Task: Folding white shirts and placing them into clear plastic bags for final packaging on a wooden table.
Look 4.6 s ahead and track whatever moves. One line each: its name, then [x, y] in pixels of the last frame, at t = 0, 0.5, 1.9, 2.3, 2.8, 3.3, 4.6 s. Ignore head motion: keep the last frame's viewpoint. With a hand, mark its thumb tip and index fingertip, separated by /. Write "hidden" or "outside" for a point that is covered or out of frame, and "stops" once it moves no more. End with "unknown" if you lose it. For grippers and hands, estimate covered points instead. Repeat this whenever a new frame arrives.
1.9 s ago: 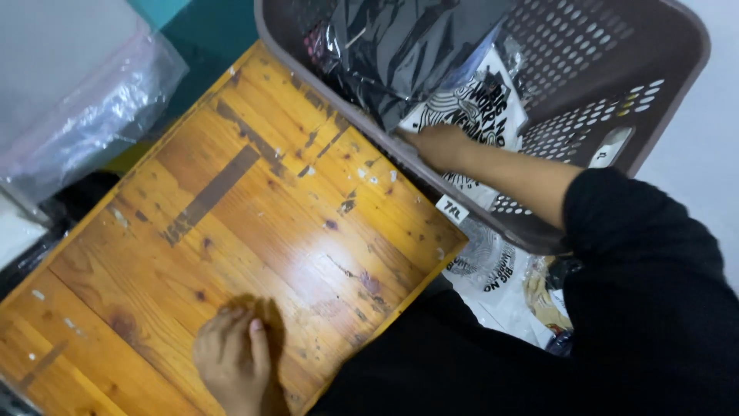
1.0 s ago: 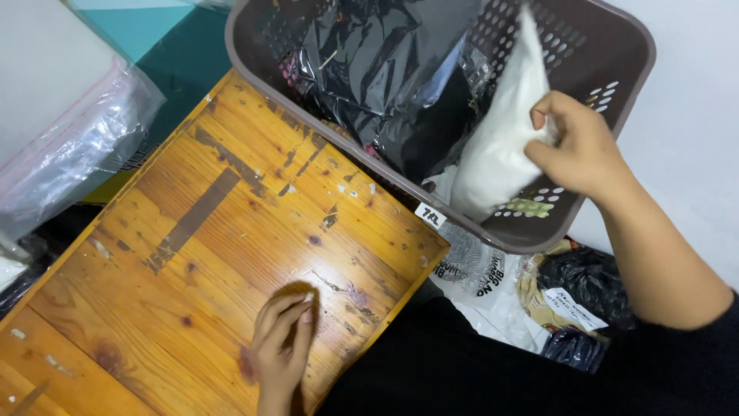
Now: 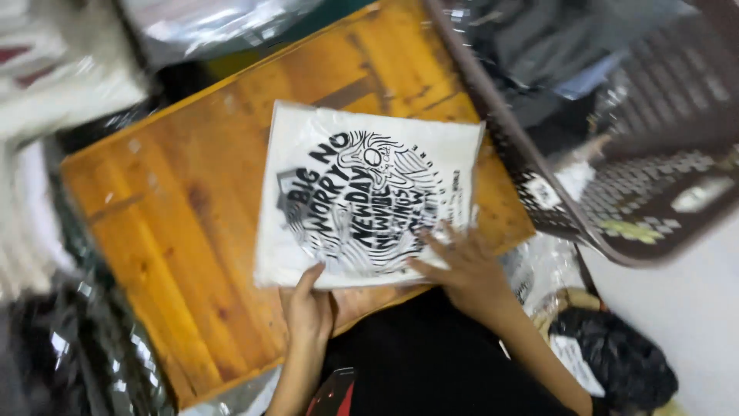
folded white collared shirt with tag: [367, 196] [364, 209] [344, 207] [345, 208] [348, 202] [351, 209] [305, 241]
frosted plastic bag with black print: [367, 196] [359, 212] [338, 211] [339, 212] [340, 206] [348, 207] [305, 242]
left hand: [315, 259]/[297, 238] [303, 321]/[308, 309] [241, 275]/[245, 275] [270, 293]/[244, 274] [278, 280]/[271, 276] [270, 283]/[264, 281] [213, 200]/[210, 196]
right hand: [433, 274]/[412, 263] [365, 298]/[357, 248] [421, 315]/[424, 321] [383, 325]/[387, 304] [376, 292]/[370, 292] [317, 305]/[323, 269] [348, 303]/[338, 303]

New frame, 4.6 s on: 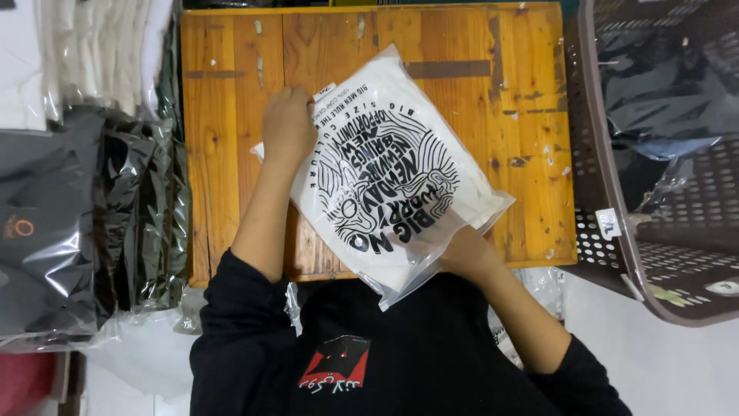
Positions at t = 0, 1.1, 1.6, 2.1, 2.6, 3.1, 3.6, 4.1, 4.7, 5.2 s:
folded white collared shirt with tag: [387, 173] [427, 202] [412, 203] [489, 205] [470, 130] [466, 134] [466, 134] [466, 134] [466, 134] [488, 129]
frosted plastic bag with black print: [383, 176] [328, 171] [304, 162] [292, 166] [297, 229] [291, 245] [462, 237] [528, 336] hidden hidden
left hand: [308, 107]/[306, 103] [224, 134]/[220, 121] [201, 126]/[203, 119] [175, 142]/[181, 130] [237, 261]/[183, 256] [228, 311]/[193, 308] [313, 237]/[275, 209] [394, 196]/[391, 163] [393, 197]/[387, 161] [389, 157]/[375, 148]
right hand: [413, 240]/[402, 237] [530, 242]/[509, 203] [503, 196]/[505, 202] [568, 183]/[578, 179] [499, 64]/[511, 50] [357, 215]/[375, 177] [508, 277]/[524, 257] [515, 359]/[516, 362] [495, 334]/[493, 352] [511, 228]/[520, 219]

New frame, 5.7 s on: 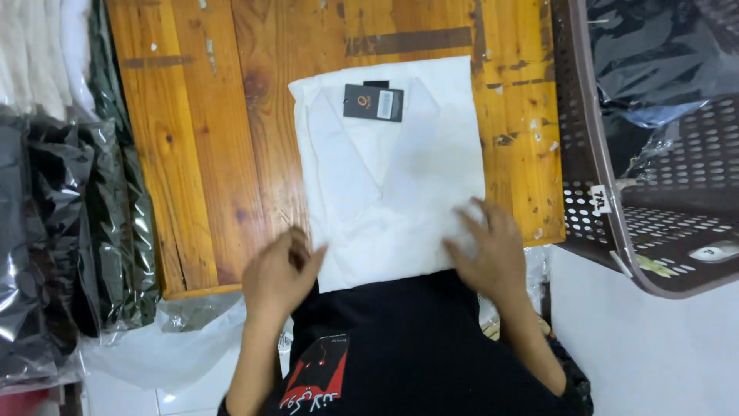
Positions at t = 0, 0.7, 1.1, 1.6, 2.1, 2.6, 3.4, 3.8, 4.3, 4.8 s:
left hand: [322, 244]/[307, 240] [292, 124]/[288, 110] [290, 115]/[283, 104] [334, 142]/[311, 106] [319, 142]/[289, 110] [356, 166]/[327, 117] [330, 18]/[331, 19] [335, 23]/[331, 38] stops
right hand: [447, 233]/[454, 202] [464, 105]/[473, 92] [473, 86]/[490, 66] [435, 123]/[449, 86] [423, 133]/[440, 94] [499, 124]/[490, 93] outside outside outside outside

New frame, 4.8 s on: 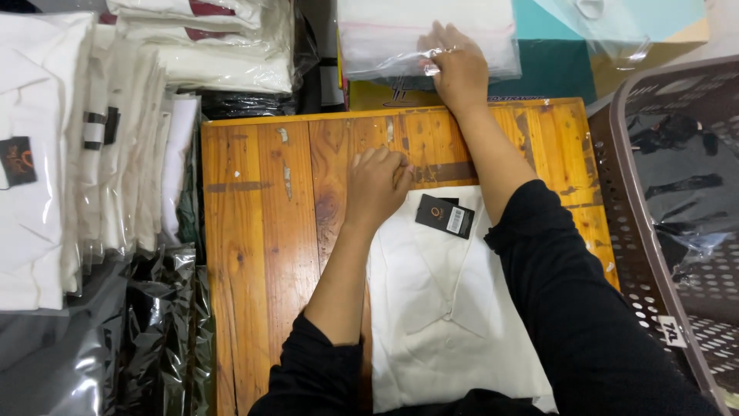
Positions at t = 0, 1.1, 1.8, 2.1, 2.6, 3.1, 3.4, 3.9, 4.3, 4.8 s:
folded white collared shirt with tag: [450, 298] [450, 298] [450, 298] [454, 301] [527, 321] [552, 323] [546, 348] stops
clear plastic bag: [425, 29] [461, 153] [389, 179] [392, 186] [400, 186] [388, 203] [398, 215] [429, 131] [380, 195] [364, 206]
left hand: [409, 167]/[403, 174] [444, 193]/[442, 167] [396, 281]/[388, 238] [403, 282]/[405, 247] [398, 277]/[404, 253] [408, 279]/[408, 270] [435, 299]/[428, 286] [401, 312]/[375, 266] [378, 276]/[376, 234] [358, 269]/[353, 238]
right hand: [424, 63]/[434, 61] [493, 213]/[481, 192] [514, 302]/[565, 276] [528, 288]/[538, 280] [605, 308]/[619, 291] [577, 253]/[606, 232] [462, 278]/[465, 241] [422, 191]/[386, 178] [398, 252]/[388, 239] [461, 232]/[441, 224]

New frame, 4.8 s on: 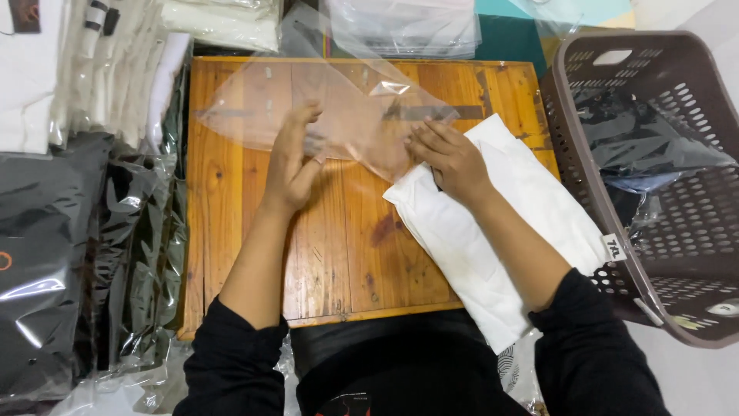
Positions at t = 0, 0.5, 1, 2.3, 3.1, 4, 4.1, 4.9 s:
folded white collared shirt with tag: [491, 231] [491, 231] [495, 217] [458, 250] [451, 213] [456, 215] [456, 215] [431, 213]
clear plastic bag: [335, 110] [310, 132] [311, 130] [316, 129] [315, 135] [311, 142] [310, 143] [317, 139]
left hand: [328, 161]/[324, 135] [358, 170]/[342, 168] [383, 190]/[384, 159] [372, 176]/[385, 152] [374, 187]/[374, 159] [328, 221]/[319, 217] [329, 221]/[319, 216] [333, 227]/[339, 209]
right hand: [423, 150]/[406, 141] [472, 126]/[469, 114] [510, 139]/[528, 143] [423, 166]/[427, 159] [395, 255]/[399, 222] [410, 231]/[400, 217] [406, 232]/[397, 218] [431, 239]/[430, 208]

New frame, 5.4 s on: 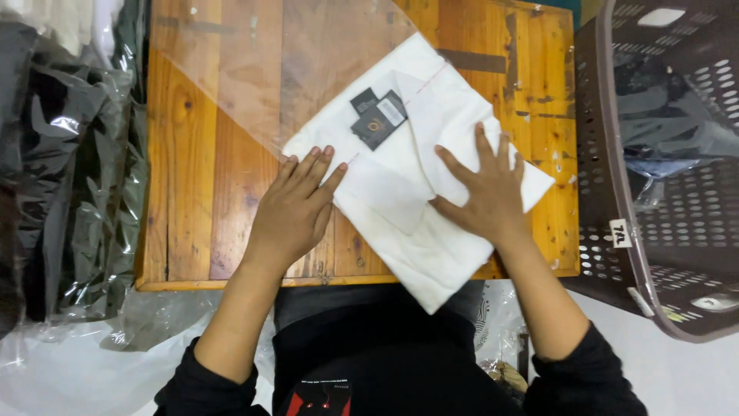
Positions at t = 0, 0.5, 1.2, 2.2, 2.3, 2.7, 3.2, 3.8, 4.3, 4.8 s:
folded white collared shirt with tag: [421, 173] [393, 179] [378, 217] [395, 183] [392, 167] stops
clear plastic bag: [303, 64] [296, 60] [355, 79] [359, 38] [358, 27] [373, 36] [369, 43] [375, 49] [375, 70] [387, 148]
left hand: [329, 195]/[348, 165] [331, 200]/[317, 147] [280, 175]/[272, 179] [360, 138]/[316, 97] [355, 124]/[312, 82] [306, 105]/[275, 71] [271, 100]/[274, 97] [273, 116]/[277, 121] [284, 159]/[286, 169] [285, 250]/[288, 262]
right hand: [431, 203]/[435, 150] [448, 188]/[461, 150] [477, 154]/[475, 153] [450, 98]/[454, 84] [449, 85]/[456, 77] [469, 104]/[473, 98] [467, 99]/[467, 93] [475, 123]/[470, 109] [483, 153]/[480, 145] [488, 255]/[482, 241]

